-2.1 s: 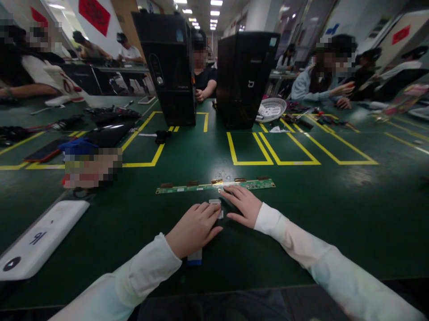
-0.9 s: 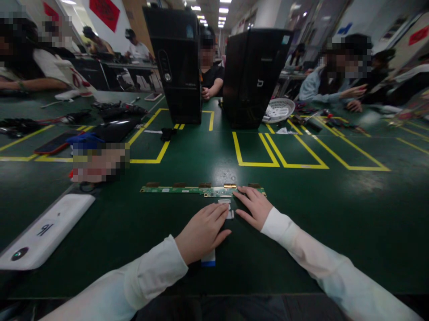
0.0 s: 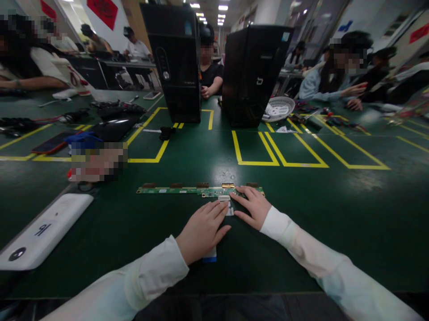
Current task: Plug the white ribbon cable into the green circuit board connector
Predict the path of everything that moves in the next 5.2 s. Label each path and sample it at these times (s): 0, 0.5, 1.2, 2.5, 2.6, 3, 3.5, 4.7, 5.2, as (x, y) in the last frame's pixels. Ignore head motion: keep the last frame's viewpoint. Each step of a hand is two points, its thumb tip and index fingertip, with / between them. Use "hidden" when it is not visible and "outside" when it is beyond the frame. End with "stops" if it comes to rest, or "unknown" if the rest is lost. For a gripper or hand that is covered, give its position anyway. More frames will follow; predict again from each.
long green circuit board: (200, 191) (201, 191) (201, 192) (203, 194) (204, 195) (203, 195) (201, 195) (339, 220) hidden
white ribbon cable: (210, 253) (209, 248) (208, 248) (208, 234) (208, 228) (207, 228) (207, 227) (329, 243) hidden
left hand: (230, 227)/(230, 207) (227, 225)/(231, 207) (227, 226)/(231, 207) (211, 225)/(215, 207) (202, 229)/(206, 209) (182, 229)/(182, 211) (184, 226)/(184, 208) stops
right hand: (235, 211)/(230, 194) (241, 205)/(230, 195) (240, 206)/(230, 195) (239, 203)/(229, 194) (239, 204)/(229, 193) (234, 217)/(222, 205) (229, 227)/(219, 207) (358, 260)/(347, 239) unknown

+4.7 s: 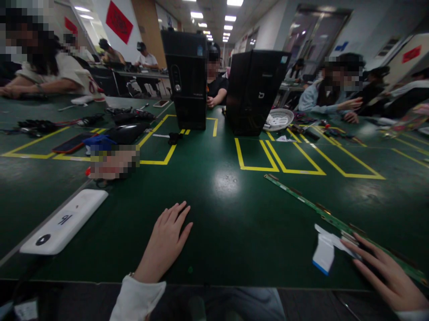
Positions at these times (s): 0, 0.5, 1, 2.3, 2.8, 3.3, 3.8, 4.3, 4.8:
long green circuit board: (332, 219) hidden hidden (336, 175) (340, 178) stops
white ribbon cable: (326, 246) hidden hidden (320, 179) (322, 182) (295, 182) (226, 200) (194, 238) (195, 238)
left hand: (191, 224)/(190, 207) (190, 224)/(191, 207) (190, 223)/(190, 207) (190, 224)/(190, 207) (190, 224)/(190, 207) (190, 224)/(190, 207) (189, 224)/(190, 207) (183, 218)/(182, 206) (185, 219)/(183, 206)

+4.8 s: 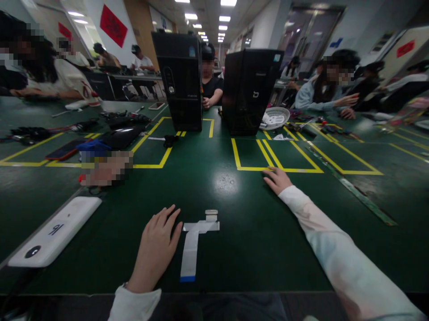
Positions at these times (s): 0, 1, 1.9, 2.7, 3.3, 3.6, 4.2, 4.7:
long green circuit board: (339, 176) (324, 184) hidden (235, 190) (192, 196) (194, 194) (198, 190) (197, 190)
white ribbon cable: (192, 243) (192, 243) (192, 243) (192, 243) (192, 243) (192, 243) (211, 252) (207, 255)
left hand: (181, 224)/(179, 210) (182, 224)/(179, 210) (182, 224)/(179, 210) (183, 224)/(179, 209) (183, 224)/(179, 209) (190, 228)/(190, 211) (229, 226)/(230, 212) (226, 226)/(225, 210)
right hand: (264, 178)/(263, 172) (307, 187)/(315, 184) unknown

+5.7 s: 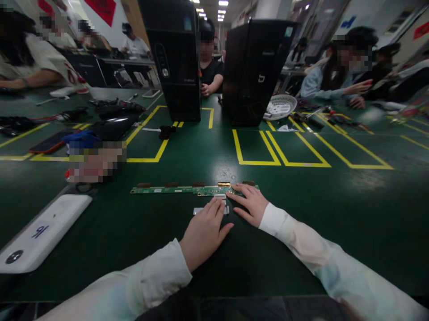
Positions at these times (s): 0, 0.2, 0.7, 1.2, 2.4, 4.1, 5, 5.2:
long green circuit board: (195, 190) (195, 190) (196, 189) (197, 190) (195, 192) (377, 190) stops
white ribbon cable: (200, 211) (200, 211) (199, 210) (197, 210) (202, 224) (347, 187) (320, 189) (294, 180)
left hand: (232, 224)/(226, 204) (234, 223)/(226, 203) (233, 220)/(226, 201) (235, 217)/(227, 199) (161, 221)/(158, 205) stops
right hand: (235, 208)/(227, 194) (235, 208)/(227, 194) (235, 209)/(227, 194) (235, 209)/(227, 194) (223, 219)/(215, 202) (364, 197)/(372, 196) (334, 198)/(337, 192) (311, 188)/(310, 181)

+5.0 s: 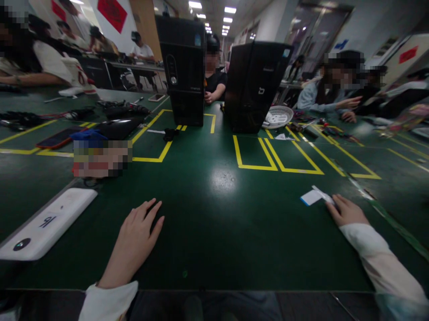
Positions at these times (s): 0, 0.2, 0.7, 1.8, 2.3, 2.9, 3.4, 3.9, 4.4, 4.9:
long green circuit board: (367, 196) (367, 196) (367, 196) (367, 196) (373, 199) (338, 201) (333, 203) (259, 183) (197, 186) (196, 185)
white ribbon cable: (314, 194) (290, 185) (216, 190) (182, 245) stops
right hand: (327, 203)/(330, 198) (306, 193)/(305, 187) (233, 191)/(229, 182) (286, 180)/(292, 172) (362, 200)/(376, 205) (354, 214)/(355, 206) (368, 213)/(379, 215) (295, 193)/(298, 185) (236, 205)/(239, 190) (231, 206)/(227, 191)

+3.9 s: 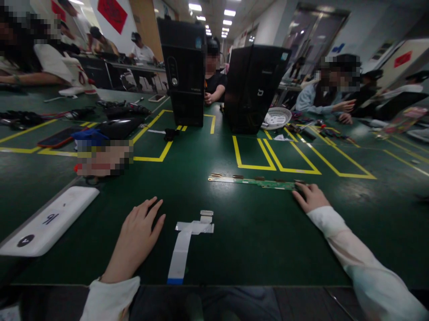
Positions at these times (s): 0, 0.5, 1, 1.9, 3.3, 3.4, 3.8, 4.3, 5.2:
long green circuit board: (258, 183) (197, 185) (196, 184) (198, 184) (204, 183) stops
white ribbon cable: (183, 243) (183, 243) (183, 243) (183, 265) (205, 205) (204, 205) (203, 204) (203, 204) (208, 215)
left hand: (164, 217)/(161, 201) (163, 216)/(161, 201) (163, 217)/(160, 202) (200, 243)/(208, 222) (235, 222)/(229, 201) (235, 221)/(229, 201) (236, 220)/(230, 199) (239, 215)/(230, 198) (188, 215)/(190, 198)
right hand: (293, 192)/(295, 184) (235, 204)/(238, 189) (231, 204)/(227, 191) (230, 204)/(226, 190) (234, 205)/(230, 192) stops

